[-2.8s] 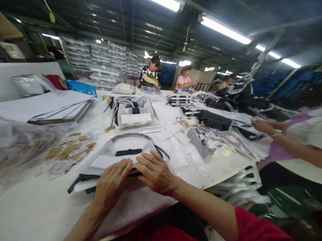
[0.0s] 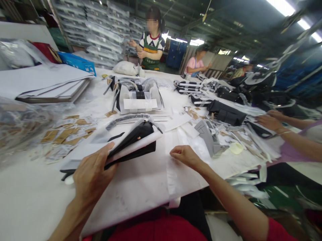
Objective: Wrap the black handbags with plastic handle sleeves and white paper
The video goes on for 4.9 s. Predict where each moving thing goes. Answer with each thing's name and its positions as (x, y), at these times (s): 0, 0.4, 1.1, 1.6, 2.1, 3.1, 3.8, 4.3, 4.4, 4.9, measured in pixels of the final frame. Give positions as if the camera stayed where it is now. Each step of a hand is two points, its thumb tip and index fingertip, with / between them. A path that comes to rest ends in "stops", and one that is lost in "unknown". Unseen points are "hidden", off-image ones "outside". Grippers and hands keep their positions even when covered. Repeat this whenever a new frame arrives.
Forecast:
long white paper strip: (172, 171) (171, 167) (172, 168) (173, 169) (172, 168) (171, 165) (172, 162) stops
left hand: (112, 156)/(113, 142) (112, 156)/(113, 142) (109, 158)/(110, 145) (107, 158)/(106, 145) (108, 158)/(107, 144) stops
right hand: (173, 155)/(170, 157) (171, 140)/(170, 140) (172, 146)/(171, 146) (173, 145)/(173, 145) (165, 140)/(170, 139) (167, 133)/(170, 132) (172, 125)/(173, 118) (233, 135)/(234, 130) (245, 141)/(245, 138) (232, 142)/(235, 147)

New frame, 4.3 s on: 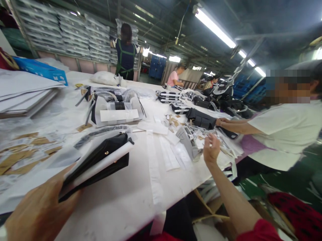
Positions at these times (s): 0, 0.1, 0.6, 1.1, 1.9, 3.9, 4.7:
long white paper strip: (154, 174) (154, 174) (154, 174) (154, 174) (158, 180) (160, 161) (166, 152)
right hand: (207, 139)/(208, 134) (217, 143)/(217, 140) (208, 145)/(211, 149) (167, 135)/(168, 138) (160, 134)/(160, 132) (173, 128)/(172, 131) (177, 124)/(177, 124)

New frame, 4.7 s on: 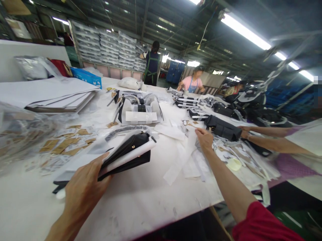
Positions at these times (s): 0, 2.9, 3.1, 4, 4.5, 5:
black handbag with white padding: (115, 154) (112, 151) (108, 146) (120, 149) (141, 161) (144, 164)
long white paper strip: (183, 157) hidden (206, 197) (167, 182) (179, 213) (159, 146)
left hand: (105, 168)/(107, 154) (103, 163)/(99, 152) (102, 160)/(93, 153) (113, 160)/(109, 150) (147, 176)/(152, 168) (156, 177)/(159, 171)

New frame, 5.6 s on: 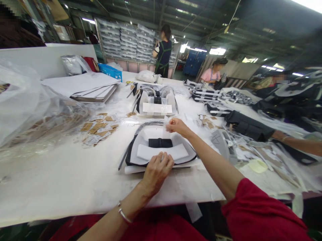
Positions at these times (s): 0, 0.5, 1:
long white paper strip: (170, 131) (175, 150) (177, 154)
right hand: (166, 126)/(168, 126) (176, 163)/(170, 150) (187, 202)/(182, 191)

